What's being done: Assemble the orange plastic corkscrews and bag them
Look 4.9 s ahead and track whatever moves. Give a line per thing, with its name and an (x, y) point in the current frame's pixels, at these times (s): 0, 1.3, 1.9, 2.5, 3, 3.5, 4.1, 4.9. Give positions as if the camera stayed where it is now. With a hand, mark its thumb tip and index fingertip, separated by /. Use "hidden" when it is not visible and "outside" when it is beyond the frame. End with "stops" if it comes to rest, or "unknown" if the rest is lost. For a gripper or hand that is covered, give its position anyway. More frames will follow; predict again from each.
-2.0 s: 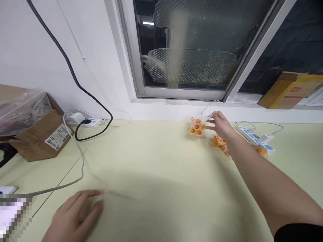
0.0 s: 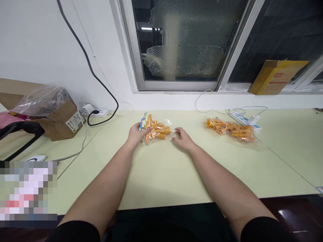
clear plastic bag with colorful header: (157, 130) (168, 127) (160, 120) (144, 124) (134, 126) (145, 124) (158, 130) (164, 139)
left hand: (153, 129)/(148, 125) (166, 114)/(163, 117) (150, 98)/(148, 106) unknown
right hand: (172, 139)/(175, 130) (170, 142)/(175, 128) (169, 142)/(171, 131) (172, 137)/(171, 136) (184, 134)/(181, 131) (180, 130)/(178, 126) (174, 130)/(172, 132) (186, 125)/(181, 126)

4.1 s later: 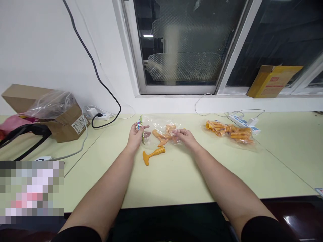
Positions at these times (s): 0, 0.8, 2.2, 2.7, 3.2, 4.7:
clear plastic bag with colorful header: (159, 132) (165, 140) (162, 135) (167, 120) stops
orange plastic corkscrew: hidden hidden hidden (181, 133) (180, 135) (176, 138)
left hand: (145, 125)/(141, 124) (153, 136)/(154, 125) (149, 132)/(143, 123) (152, 135)/(151, 129) (161, 129)/(164, 125) (176, 137)/(175, 130)
right hand: (174, 132)/(173, 134) (185, 127)/(182, 128) (181, 132)/(183, 127) (189, 127)/(194, 119) (181, 134)/(180, 131) (176, 140)/(173, 137)

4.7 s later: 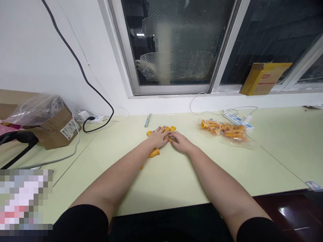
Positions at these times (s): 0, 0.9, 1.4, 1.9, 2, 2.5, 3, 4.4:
clear plastic bag with colorful header: (211, 127) (212, 126) (198, 130) (174, 138) (174, 138) (175, 139) (174, 140) (194, 128)
orange plastic corkscrew: (171, 139) (162, 140) (162, 140) (158, 140) (157, 140) (153, 141) (143, 145) (143, 145)
bunch of orange plastic corkscrews: (161, 132) (139, 138) (133, 141) (129, 144) (129, 144) (129, 144) (125, 142) (119, 147)
left hand: (171, 138)/(171, 131) (144, 145)/(146, 143) (138, 147)/(140, 140) (166, 151)/(166, 142) (163, 151)/(164, 143) (153, 147)/(149, 149) (139, 146)/(138, 146) (160, 157)/(164, 147)
right hand: (172, 141)/(168, 138) (201, 130)/(207, 124) (183, 142)/(186, 138) (188, 130)/(190, 127) (188, 132)/(192, 129) (186, 134)/(190, 134) (187, 128)/(190, 129) (205, 110)/(212, 112)

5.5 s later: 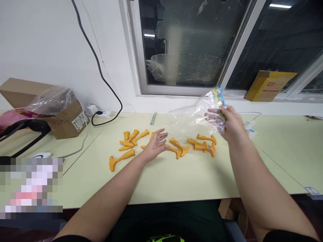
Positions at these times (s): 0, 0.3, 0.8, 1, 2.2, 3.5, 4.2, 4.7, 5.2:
clear plastic bag with colorful header: (197, 117) (175, 132) (171, 148) (171, 150) (172, 130) (168, 145) (174, 116) (170, 117) (169, 117)
left hand: (168, 145)/(165, 130) (159, 134)/(154, 126) (157, 133)/(150, 132) (157, 134)/(149, 129) (157, 137)/(152, 126) (151, 130)/(147, 129) (158, 124)/(157, 118) (155, 125)/(156, 122) (152, 122)/(153, 118)
right hand: (219, 107)/(222, 109) (193, 130)/(197, 128) (190, 135)/(190, 140) (189, 136)/(189, 141) (189, 139)/(191, 131) (184, 147)/(186, 148) (200, 131)/(203, 130) (193, 135)/(195, 135) (231, 137)/(240, 133)

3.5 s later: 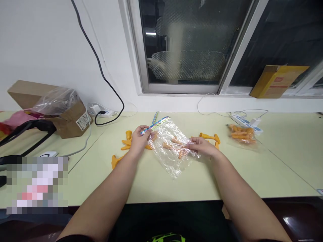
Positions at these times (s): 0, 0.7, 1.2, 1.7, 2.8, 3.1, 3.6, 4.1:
clear plastic bag with colorful header: (169, 145) (176, 114) (172, 116) (171, 116) (175, 117) stops
clear plastic bag with colorful header: (243, 136) (243, 136) (243, 136) (242, 135) (193, 129) (176, 133) (170, 135) (168, 135)
left hand: (152, 129)/(148, 128) (160, 123)/(159, 117) (157, 124)/(157, 121) (153, 121)/(154, 117) (168, 136)/(165, 122) (168, 135)/(169, 131) (160, 132)/(160, 135) unknown
right hand: (186, 146)/(188, 147) (202, 130)/(205, 129) (195, 134)/(197, 133) (235, 135)/(245, 132) (204, 132)/(202, 126) (190, 126)/(191, 125) (188, 133)/(190, 130) (179, 148)/(178, 136)

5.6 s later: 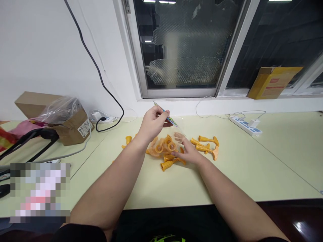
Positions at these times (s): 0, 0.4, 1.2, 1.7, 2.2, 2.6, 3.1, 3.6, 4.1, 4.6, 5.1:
clear plastic bag with colorful header: (166, 134) (166, 134) (148, 117) (164, 140) (171, 142) (170, 142) (171, 145) (169, 147) (172, 148) (170, 141) (165, 135)
left hand: (173, 110)/(164, 116) (171, 107)/(163, 113) (134, 102)/(135, 104) (147, 133)/(147, 130) (155, 139)/(156, 134) (156, 140)/(155, 129) (154, 142)/(156, 133) (156, 146)/(157, 131) (156, 138)/(156, 131) (153, 136)/(148, 124) (158, 141)/(151, 126)
right hand: (172, 153)/(173, 133) (172, 156)/(171, 136) (176, 146)/(174, 139) (188, 133)/(186, 131) (190, 135)/(192, 132) (189, 138)/(186, 134) (191, 138)/(190, 138) (191, 138)/(188, 132) (190, 138)/(187, 131) (191, 137)/(191, 124) (186, 139)/(185, 133)

